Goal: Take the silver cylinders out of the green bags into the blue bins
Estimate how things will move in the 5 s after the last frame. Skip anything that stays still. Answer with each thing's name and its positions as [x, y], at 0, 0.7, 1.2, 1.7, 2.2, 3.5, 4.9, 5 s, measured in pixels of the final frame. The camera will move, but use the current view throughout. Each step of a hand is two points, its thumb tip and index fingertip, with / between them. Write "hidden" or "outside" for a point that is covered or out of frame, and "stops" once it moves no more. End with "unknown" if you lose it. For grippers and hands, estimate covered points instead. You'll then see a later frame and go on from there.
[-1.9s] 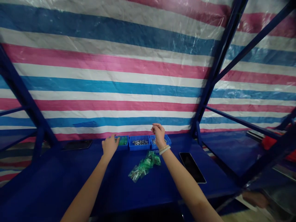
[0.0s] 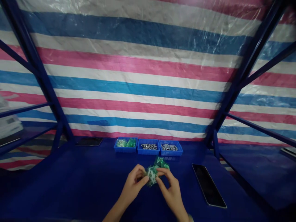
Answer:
small green bag of cylinders: [151, 176] [119, 142] hidden hidden hidden hidden hidden hidden
small green bag of cylinders: [150, 178] [150, 178] [149, 177] [140, 172] [150, 180] hidden hidden hidden
small green bag of cylinders: hidden hidden hidden [154, 174] [154, 174] [154, 174] [151, 185] [151, 185]
left hand: [149, 177]/[146, 179] [119, 141]/[119, 139] [149, 175]/[145, 169] [139, 173]/[137, 171] [141, 184]/[144, 193] [129, 140]/[129, 141] [142, 185]/[146, 191] [139, 185]/[145, 193]
right hand: [158, 177]/[156, 172] [161, 180]/[159, 175] [164, 179]/[161, 174] [160, 178]/[158, 175] [160, 181]/[155, 186] [164, 176]/[162, 171] [160, 184]/[157, 190] [162, 185]/[158, 191]

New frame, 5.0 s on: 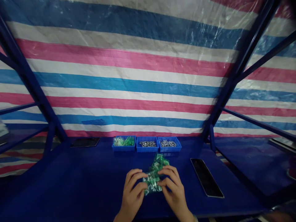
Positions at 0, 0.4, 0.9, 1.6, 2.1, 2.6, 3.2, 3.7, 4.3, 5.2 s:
small green bag of cylinders: [152, 183] [154, 175] [133, 143] [127, 140] hidden hidden hidden hidden hidden hidden
small green bag of cylinders: hidden hidden [158, 166] [158, 166] [157, 165] [155, 172] [156, 173] [153, 174] [131, 132] hidden
left hand: [140, 183]/[147, 191] [147, 177]/[147, 179] [132, 145]/[132, 145] [130, 136]/[129, 136] [130, 136]/[131, 136] [152, 164]/[152, 160] [145, 179]/[152, 184] [149, 173]/[149, 169] [128, 132]/[130, 131] [131, 139]/[134, 138]
right hand: [163, 182]/[159, 188] [162, 176]/[160, 176] [163, 173]/[162, 168] [168, 172]/[165, 170] [158, 169]/[156, 168] [157, 163]/[154, 165] [164, 174]/[158, 182] [160, 169]/[158, 162] [169, 174]/[167, 170] [159, 172]/[161, 171]

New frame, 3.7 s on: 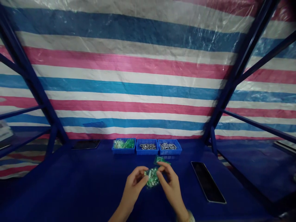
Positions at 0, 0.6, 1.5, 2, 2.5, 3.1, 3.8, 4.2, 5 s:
small green bag of cylinders: [152, 178] [131, 135] hidden hidden hidden hidden hidden hidden hidden
small green bag of cylinders: [154, 177] [154, 177] [155, 175] [151, 177] [153, 182] [147, 181] [121, 142] hidden hidden
left hand: [148, 177]/[148, 173] [128, 134]/[130, 134] [131, 142]/[134, 140] [147, 177]/[145, 168] [140, 186]/[147, 193] [147, 179]/[147, 175] [121, 137]/[123, 138] [120, 137]/[122, 137] [120, 135]/[123, 134]
right hand: [159, 172]/[157, 165] [169, 177]/[167, 174] [159, 176]/[161, 175] [156, 176]/[158, 176] [166, 181]/[159, 187] [152, 181]/[153, 177] [167, 178]/[166, 177] [173, 173]/[172, 173] [168, 166]/[166, 157]

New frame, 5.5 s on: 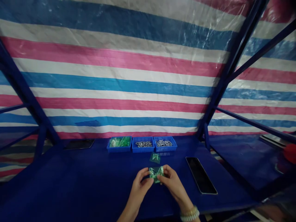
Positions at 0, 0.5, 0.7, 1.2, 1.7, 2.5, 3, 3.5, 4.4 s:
small green bag of cylinders: [156, 174] [150, 178] [149, 177] [143, 174] [113, 132] [116, 141] hidden hidden hidden
small green bag of cylinders: [155, 158] [155, 158] [155, 158] [155, 158] [155, 158] [155, 161] [153, 162] [148, 172] [144, 171]
left hand: [152, 179]/[149, 170] [138, 183]/[145, 186] [138, 181]/[144, 184] [141, 171]/[140, 167] [112, 132]/[111, 131] [114, 137]/[115, 138] [116, 136]/[116, 136] [144, 170]/[143, 165] [137, 168]/[134, 167]
right hand: [157, 175]/[160, 173] [162, 178]/[157, 184] [160, 176]/[156, 183] [149, 172]/[149, 164] [161, 156]/[159, 155] [156, 162]/[156, 157] [155, 163]/[156, 158] [149, 170]/[150, 167] [158, 178]/[156, 170]

